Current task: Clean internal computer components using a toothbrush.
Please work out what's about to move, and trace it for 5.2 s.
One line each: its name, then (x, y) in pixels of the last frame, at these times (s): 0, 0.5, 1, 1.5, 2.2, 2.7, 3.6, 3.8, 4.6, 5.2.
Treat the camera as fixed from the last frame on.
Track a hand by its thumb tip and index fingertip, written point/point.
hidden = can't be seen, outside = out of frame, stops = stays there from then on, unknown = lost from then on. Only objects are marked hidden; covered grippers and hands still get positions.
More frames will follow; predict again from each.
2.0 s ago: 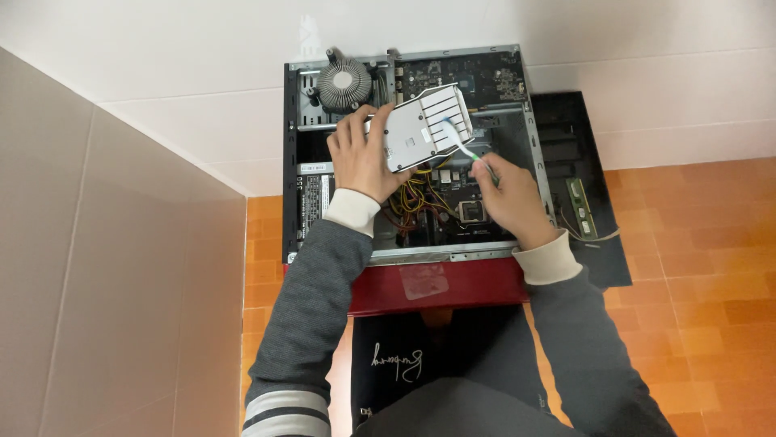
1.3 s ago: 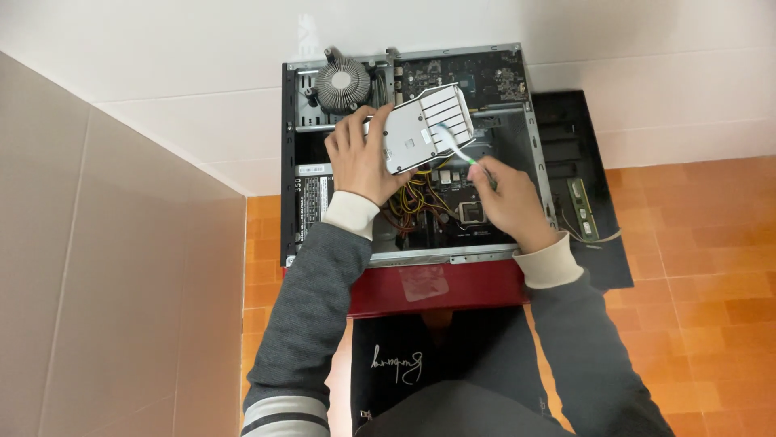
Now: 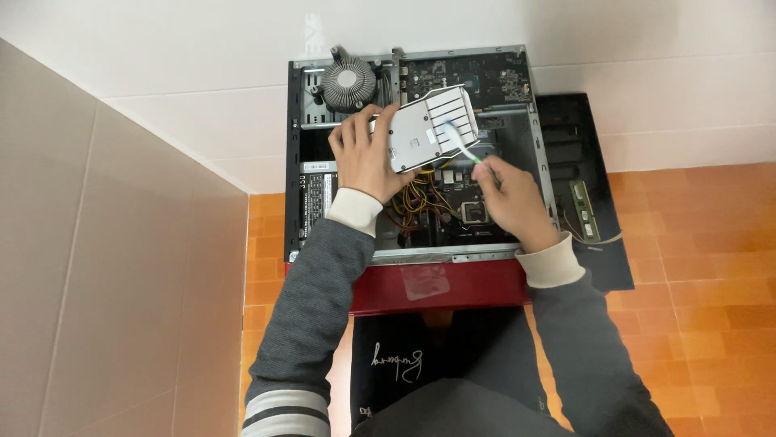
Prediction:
green and white toothbrush: (470, 155) (508, 141) (537, 132) (654, 130) (675, 221) (625, 221) (613, 216) (622, 181) (446, 177) (451, 178)
silver graphics card heatsink: (426, 129) (433, 130) (454, 150) (549, 100) (600, 179) (575, 186) (563, 192) stops
bundle of colored power cables with connectors: (418, 199) (418, 199) (418, 199) (418, 199) (417, 179) (413, 180) (422, 190) (425, 190) (422, 198) (416, 200)
left hand: (413, 173)/(396, 106) (420, 175)/(400, 107) (435, 191)/(427, 119) (421, 151)/(408, 119) (418, 200)/(404, 171) (414, 222)/(405, 179) (411, 199)/(414, 177) (417, 188)/(417, 178) (422, 172)/(423, 172) (426, 172)/(415, 178)
right hand: (476, 171)/(473, 186) (494, 155)/(498, 172) (498, 148)/(525, 139) (601, 122)/(626, 131) (628, 198)/(643, 212) (582, 208)/(607, 217) (591, 213)/(589, 241) (604, 188)/(606, 208) (453, 182)/(457, 201) (457, 176)/(457, 196)

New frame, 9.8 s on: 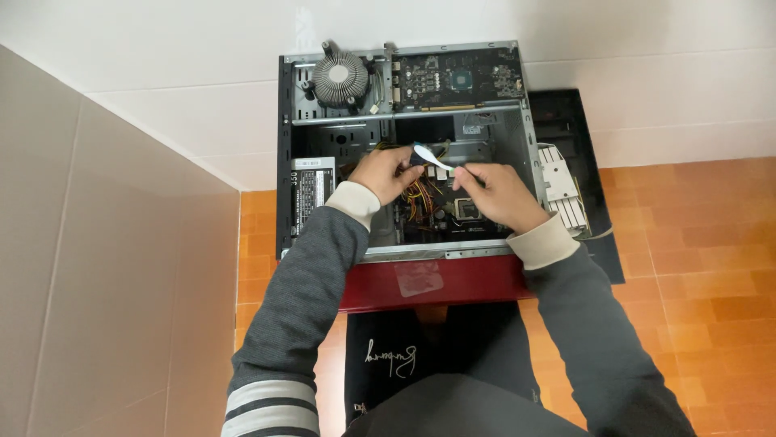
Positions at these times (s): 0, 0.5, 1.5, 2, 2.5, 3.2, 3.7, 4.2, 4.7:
right hand: (458, 174)/(456, 193) (458, 172)/(460, 195) (460, 168)/(469, 193) (458, 168)/(472, 196) (457, 171)/(462, 197) (458, 170)/(456, 191) (456, 170)/(468, 197) stops

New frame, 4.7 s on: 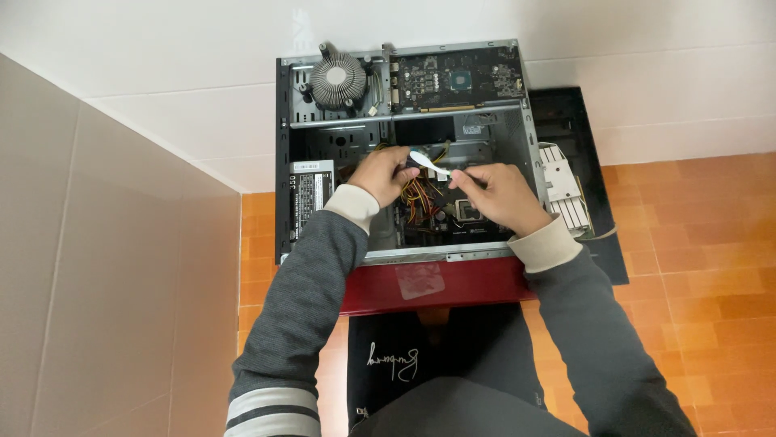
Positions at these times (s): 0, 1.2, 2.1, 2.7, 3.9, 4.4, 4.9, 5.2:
right hand: (450, 176)/(468, 206) (452, 182)/(458, 193) stops

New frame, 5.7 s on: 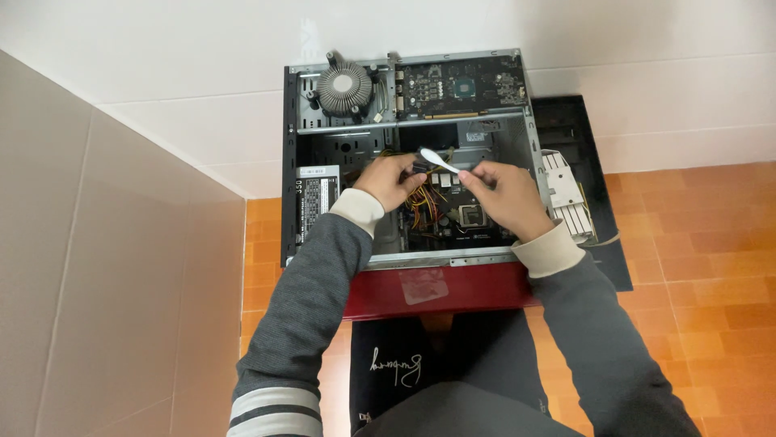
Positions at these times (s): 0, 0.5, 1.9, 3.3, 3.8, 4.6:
green and white toothbrush: (457, 172) (448, 180) (479, 144) (467, 158) (466, 164) (459, 175)
bundle of colored power cables with connectors: (421, 199) (427, 205) (433, 183) (431, 195) (431, 197) (424, 190)
left hand: (427, 179)/(415, 180) (438, 199)/(433, 192) (411, 187)/(404, 171) (419, 190)/(411, 170) (414, 183)/(417, 168) (420, 173)/(426, 154)
right hand: (459, 178)/(466, 189) (443, 197)/(453, 192) (477, 156)/(480, 164) (460, 171)/(466, 173) (463, 175)/(472, 188) (459, 189)/(463, 204)

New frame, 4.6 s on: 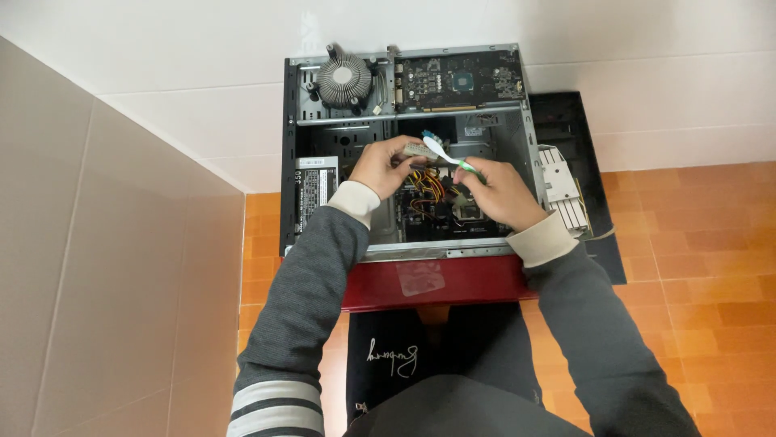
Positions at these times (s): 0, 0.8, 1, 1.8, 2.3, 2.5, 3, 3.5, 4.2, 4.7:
left hand: (421, 163)/(427, 144) (412, 172)/(425, 156) (412, 170)/(423, 154) (407, 171)/(423, 161) (419, 179)/(426, 153) (422, 174)/(422, 157) (421, 171)/(419, 159) (419, 169)/(418, 157) stops

